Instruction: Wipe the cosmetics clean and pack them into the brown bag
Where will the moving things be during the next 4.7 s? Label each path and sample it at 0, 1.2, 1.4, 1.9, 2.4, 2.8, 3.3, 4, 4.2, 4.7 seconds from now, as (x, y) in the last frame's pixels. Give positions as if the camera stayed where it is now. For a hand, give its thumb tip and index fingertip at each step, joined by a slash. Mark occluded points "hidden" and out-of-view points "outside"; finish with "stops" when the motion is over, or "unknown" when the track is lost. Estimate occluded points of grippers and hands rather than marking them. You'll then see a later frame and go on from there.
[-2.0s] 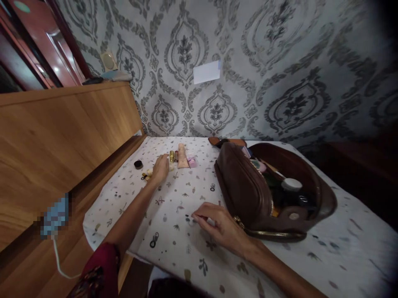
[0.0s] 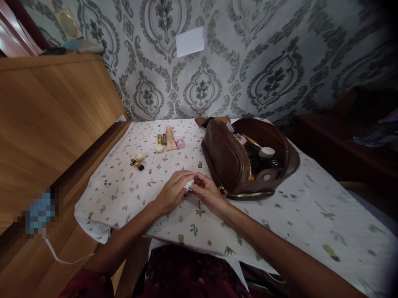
white wipe: (188, 185) (180, 185) (182, 184) (183, 184) (181, 186) (184, 188) (182, 189) (177, 196) (177, 196) (177, 186)
small jar with black lid: (195, 180) (189, 180) (191, 179) (187, 183) (186, 183) (189, 185) (188, 187) (182, 186) (183, 184) (185, 182)
left hand: (187, 186)/(197, 178) (181, 180)/(188, 177) (184, 184)/(188, 173) (194, 194)/(187, 173) (190, 192)/(187, 175) (191, 191)/(191, 179) (192, 193)/(193, 177) (176, 176)/(181, 183) (174, 176)/(184, 182) (177, 180)/(180, 177)

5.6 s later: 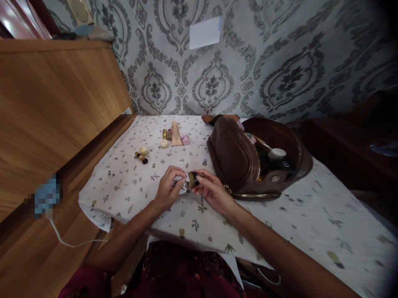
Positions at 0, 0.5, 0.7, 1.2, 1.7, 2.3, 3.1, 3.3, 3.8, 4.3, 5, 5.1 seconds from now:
white wipe: (182, 184) (202, 183) (255, 203) (263, 205) hidden hidden (255, 205) (253, 205) (232, 195) (184, 184) (179, 170) (176, 168)
small jar with black lid: (193, 180) (236, 173) (289, 138) (281, 166) hidden hidden hidden hidden (270, 164) stops
left hand: (185, 178)/(186, 178) (208, 185)/(212, 179) (254, 205)/(267, 175) (259, 206)/(276, 191) (248, 208)/(271, 194) (249, 208)/(275, 189) (247, 208)/(269, 186) (246, 208)/(264, 184) (228, 191)/(239, 192) (182, 185)/(193, 175) (177, 171)/(178, 172) (173, 167)/(172, 168)
right hand: (196, 177)/(194, 173) (246, 174)/(233, 159) (298, 142)/(292, 127) (275, 172)/(271, 165) (268, 179)/(267, 173) (265, 175)/(267, 170) (273, 171)/(270, 170) (276, 170)/(273, 170) (330, 155)/(303, 160) (264, 199)/(252, 203) (181, 174)/(183, 182) (182, 174)/(183, 182)

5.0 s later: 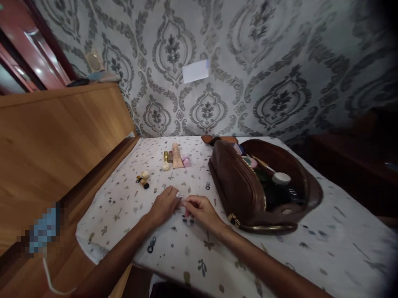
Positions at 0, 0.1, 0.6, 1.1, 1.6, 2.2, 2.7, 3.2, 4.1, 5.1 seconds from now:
white wipe: (180, 197) (177, 194) (164, 182) (153, 171) (185, 192) (187, 197) (184, 203) (183, 203) (192, 196) (183, 199)
cream jar with yellow lid: (145, 175) (145, 175) (157, 180) (171, 186) (188, 192) (189, 196) (189, 199) (189, 197) (195, 192) (189, 196)
left hand: (178, 198)/(179, 199) (173, 193)/(173, 195) (149, 174)/(147, 170) (162, 173)/(157, 171) (193, 191)/(190, 186) (191, 194)/(193, 193) (182, 188)/(179, 202) (182, 189)/(182, 196) (190, 198)/(197, 187) (196, 207)/(190, 191)
right hand: (182, 203)/(185, 212) (182, 203)/(185, 211) (183, 208)/(183, 216) (184, 206)/(181, 206) (201, 195)/(191, 194) (193, 201)/(192, 198) (187, 203)/(188, 197) (186, 204)/(186, 191) (193, 198)/(196, 192) (194, 195)/(191, 203)

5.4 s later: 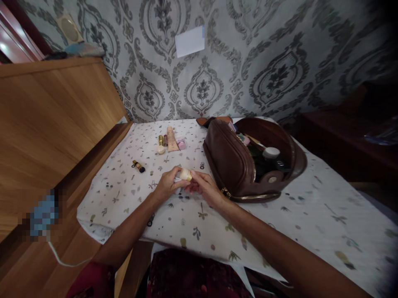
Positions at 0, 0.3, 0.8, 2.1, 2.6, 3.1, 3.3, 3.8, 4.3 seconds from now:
white wipe: (178, 176) (176, 183) (177, 170) (180, 183) (178, 180) (183, 177) (182, 177) (183, 177) (239, 173)
cream jar with yellow lid: (186, 175) (187, 173) (188, 171) (186, 174) (190, 176) (191, 178) (191, 179) (193, 175) (321, 147)
left hand: (190, 180)/(184, 175) (181, 169)/(179, 171) (181, 167)/(182, 163) (181, 165)/(184, 180) (185, 170)/(182, 173) (193, 183)/(188, 166) (192, 181)/(189, 169) (186, 178)/(190, 172) (231, 171)/(258, 157)
right hand: (191, 171)/(185, 182) (191, 172)/(187, 175) (193, 170)/(186, 171) (185, 181)/(186, 172) (186, 180)/(187, 172) (189, 184)/(188, 175) (189, 183)/(187, 176) (186, 178)/(188, 175) (303, 151)/(306, 144)

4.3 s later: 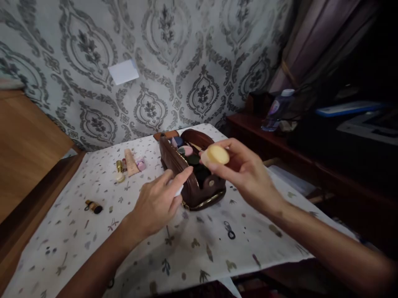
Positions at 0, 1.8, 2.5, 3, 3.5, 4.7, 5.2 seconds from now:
cream jar with yellow lid: (215, 156) (196, 176) hidden hidden hidden (212, 135) (203, 164)
left hand: (172, 189)/(189, 170) (179, 187)/(193, 169) (180, 187)/(194, 169) (180, 188)/(194, 169) (181, 187)/(195, 168) (205, 162)/(201, 169) (187, 173)/(192, 176)
right hand: (204, 164)/(208, 155) (224, 145)/(221, 148) (196, 174)/(199, 176) (199, 170)/(203, 172) (199, 182)/(202, 179) (212, 139)/(210, 137) (206, 167)/(206, 168)

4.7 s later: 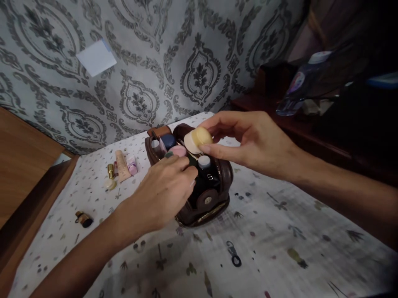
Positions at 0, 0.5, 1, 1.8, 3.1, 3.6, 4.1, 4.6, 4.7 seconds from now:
white wipe: hidden (155, 214) (142, 226) (142, 227) (142, 219) (140, 216) (117, 210) (102, 186) (102, 181)
cream jar with yellow lid: (198, 140) (193, 176) stops
left hand: (192, 177)/(188, 186) (166, 197)/(173, 201) (151, 211)/(157, 216) (149, 215)/(153, 219) (144, 203)/(146, 204) (145, 203)/(148, 203) (116, 197)/(123, 194) (100, 174)/(100, 174) (103, 171)/(101, 169)
right hand: (198, 148)/(197, 143) (196, 181)/(196, 183) (198, 183)/(196, 184) (194, 179)/(188, 176) (194, 265)/(195, 265) unknown

